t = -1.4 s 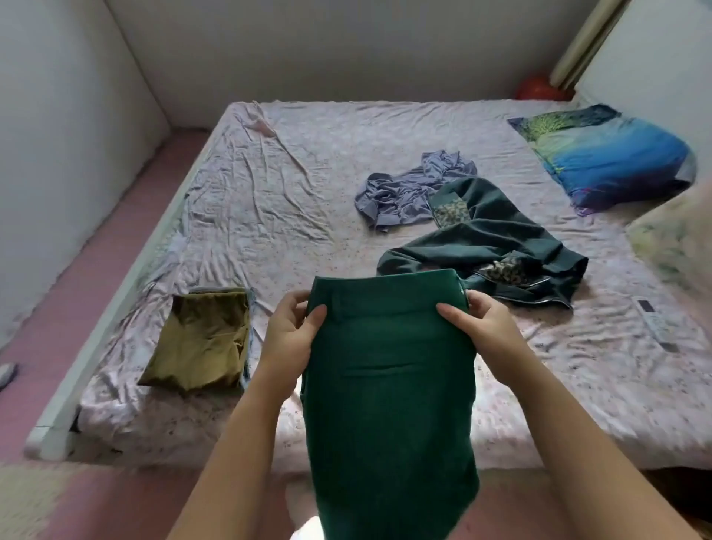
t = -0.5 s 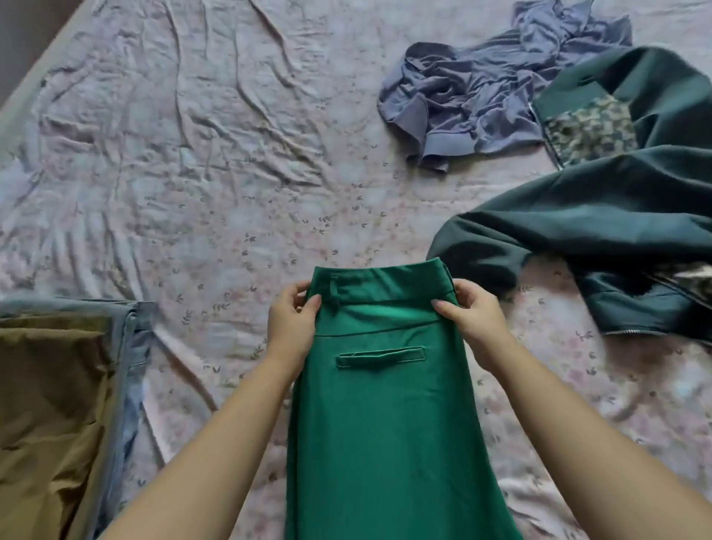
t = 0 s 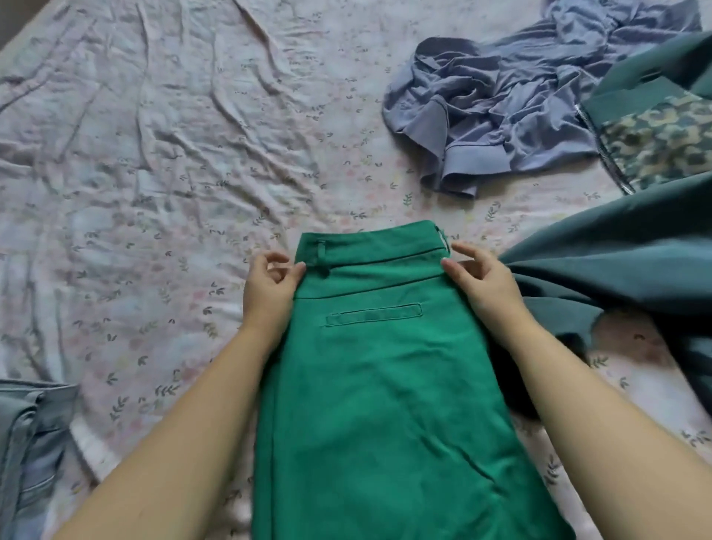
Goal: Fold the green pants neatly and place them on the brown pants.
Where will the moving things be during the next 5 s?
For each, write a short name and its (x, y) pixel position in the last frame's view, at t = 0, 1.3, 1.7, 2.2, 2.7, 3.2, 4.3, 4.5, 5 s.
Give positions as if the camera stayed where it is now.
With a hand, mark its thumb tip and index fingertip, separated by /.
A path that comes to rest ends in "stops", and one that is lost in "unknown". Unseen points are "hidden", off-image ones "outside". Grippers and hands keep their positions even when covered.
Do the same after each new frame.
green pants: (392, 434) (396, 535) outside outside outside outside outside outside outside
left hand: (306, 262)/(293, 260) (289, 436)/(281, 455) (255, 481)/(263, 504) outside outside outside outside outside outside
right hand: (440, 261)/(446, 245) (479, 472)/(496, 450) (500, 521)/(544, 515) outside/(489, 511) (510, 512)/(497, 510) outside outside outside unknown

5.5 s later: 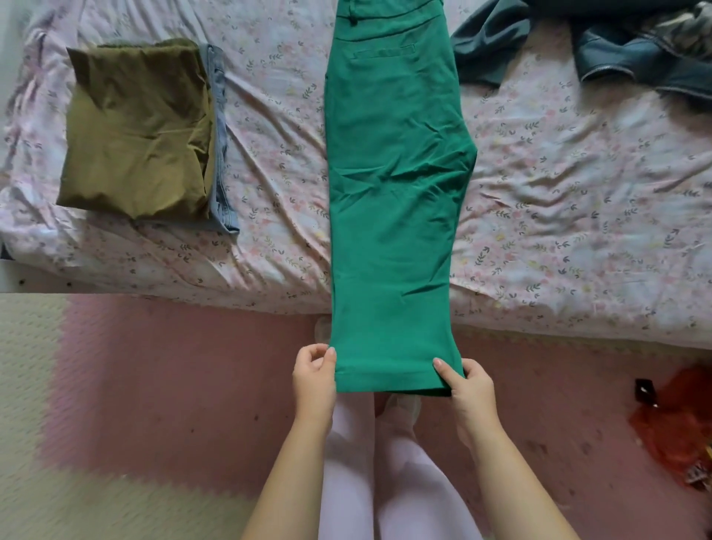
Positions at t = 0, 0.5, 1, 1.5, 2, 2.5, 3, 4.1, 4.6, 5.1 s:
green pants: (395, 189) (392, 123) (396, 130) (400, 127) (399, 226) (402, 163) (398, 152) (395, 160) (369, 150) (145, 118)
left hand: (331, 351)/(334, 348) (345, 144)/(350, 143) (341, 164)/(332, 163) (342, 197)/(338, 184) (329, 292)/(326, 274) (334, 132)/(340, 131) (337, 128)/(327, 104) (354, 166)/(348, 129) (310, 148)/(307, 105) (95, 122)/(83, 81)
right hand: (434, 360)/(439, 363) (451, 144)/(458, 135) (459, 153)/(462, 154) (448, 200)/(457, 193) (461, 300)/(474, 290) (460, 127)/(464, 124) (456, 117)/(465, 102) (431, 169)/(448, 126) (415, 156)/(431, 104) (199, 126)/(204, 73)

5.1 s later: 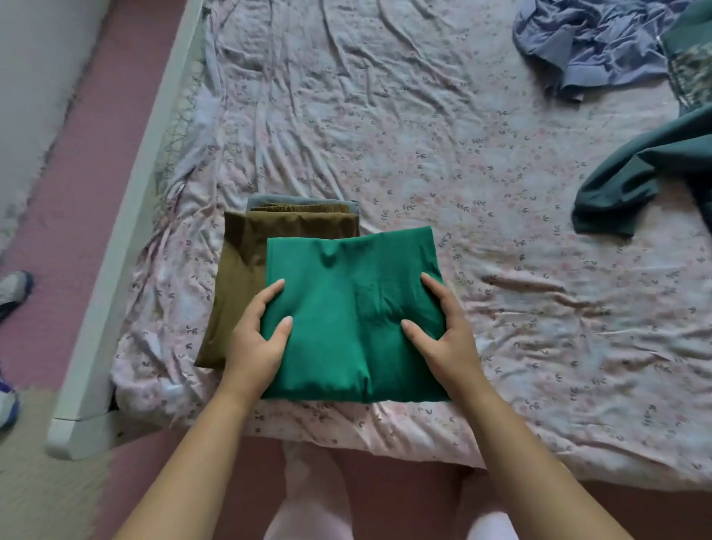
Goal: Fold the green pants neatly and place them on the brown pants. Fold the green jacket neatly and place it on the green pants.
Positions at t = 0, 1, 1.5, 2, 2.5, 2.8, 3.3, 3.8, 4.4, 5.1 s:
green pants: (354, 317) (298, 293) (302, 285) stops
green jacket with patterned front: (673, 150) (673, 150) (673, 150) (673, 150) (673, 150) (673, 150) (673, 150) (695, 158) (685, 221) (619, 223)
left hand: (290, 314)/(288, 278) (277, 279)/(279, 249) (229, 262)/(230, 263) (173, 298)/(218, 269) (680, 395)/(613, 325) outside outside outside outside/(704, 347) outside
right hand: (403, 320)/(418, 274) (300, 289)/(309, 259) (350, 296)/(356, 274) (465, 386)/(475, 338) outside outside outside outside outside outside

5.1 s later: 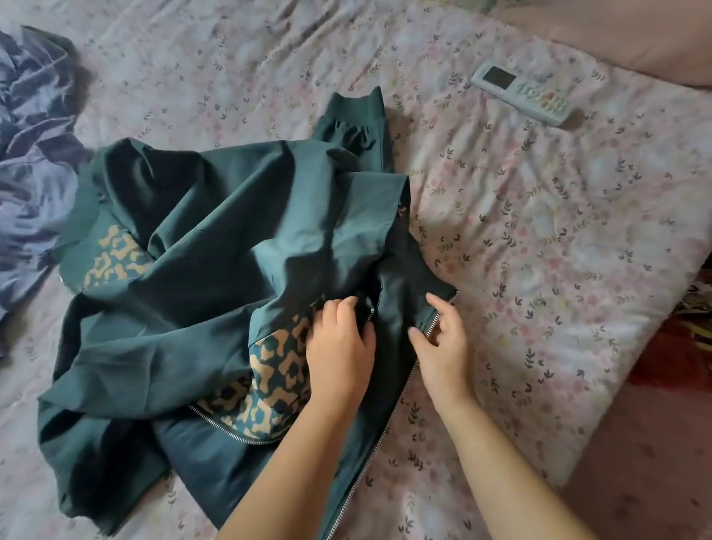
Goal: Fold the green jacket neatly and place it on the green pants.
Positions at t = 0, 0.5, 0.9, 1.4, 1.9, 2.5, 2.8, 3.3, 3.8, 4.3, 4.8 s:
green jacket with patterned front: (256, 306) (269, 317) (196, 396) outside hidden hidden hidden hidden outside outside outside
left hand: (369, 330)/(355, 308) (190, 388)/(202, 379) unknown
right hand: (409, 330)/(420, 294) (491, 372)/(475, 314) unknown

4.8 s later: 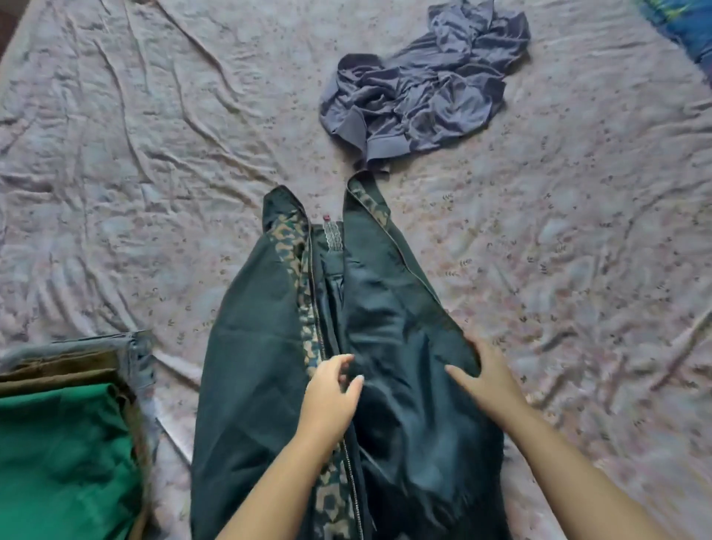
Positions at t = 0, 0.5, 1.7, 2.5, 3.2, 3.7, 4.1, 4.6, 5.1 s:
green jacket with patterned front: (345, 390) (355, 414) (342, 422) (364, 384) (387, 396) (362, 387) (360, 410) (360, 441) (363, 456)
left hand: (360, 373)/(353, 352) (388, 423)/(351, 386) (298, 441)/(306, 438) (444, 403)/(423, 389) (416, 416)/(413, 405) (335, 514)/(329, 494) outside/(332, 511) outside outside
right hand: (445, 369)/(460, 338) (455, 431)/(462, 396) (437, 416)/(433, 402) (565, 349)/(561, 334) (500, 399)/(490, 377) (401, 501)/(409, 461) outside outside outside

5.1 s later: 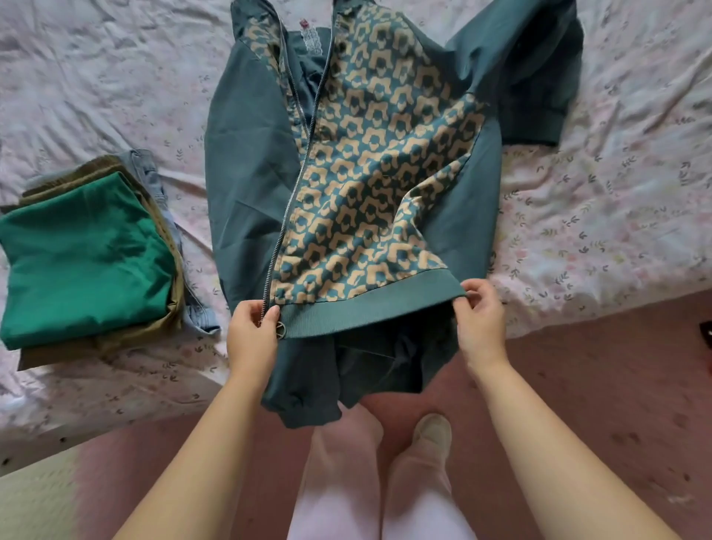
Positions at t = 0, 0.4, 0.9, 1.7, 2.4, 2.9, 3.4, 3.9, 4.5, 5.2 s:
green jacket with patterned front: (356, 195) (379, 199) (382, 203) (379, 201) (344, 192) (341, 201) (364, 192) (375, 206) (364, 222) (370, 204)
left hand: (273, 303)/(270, 303) (344, 313)/(341, 315) (398, 352)/(393, 362) (318, 354)/(252, 338) (141, 333)/(136, 328) (207, 326)/(176, 305) (357, 363)/(328, 336) (388, 358)/(378, 349) (234, 462)/(234, 442) (261, 346)/(244, 340)
right hand: (454, 297)/(455, 288) (602, 326)/(586, 286) (596, 367)/(572, 344) (362, 329)/(354, 311) (347, 318)/(348, 315) (357, 293)/(367, 285) (450, 293)/(450, 299) (505, 301)/(506, 306) (408, 377)/(414, 375) (418, 329)/(424, 314)

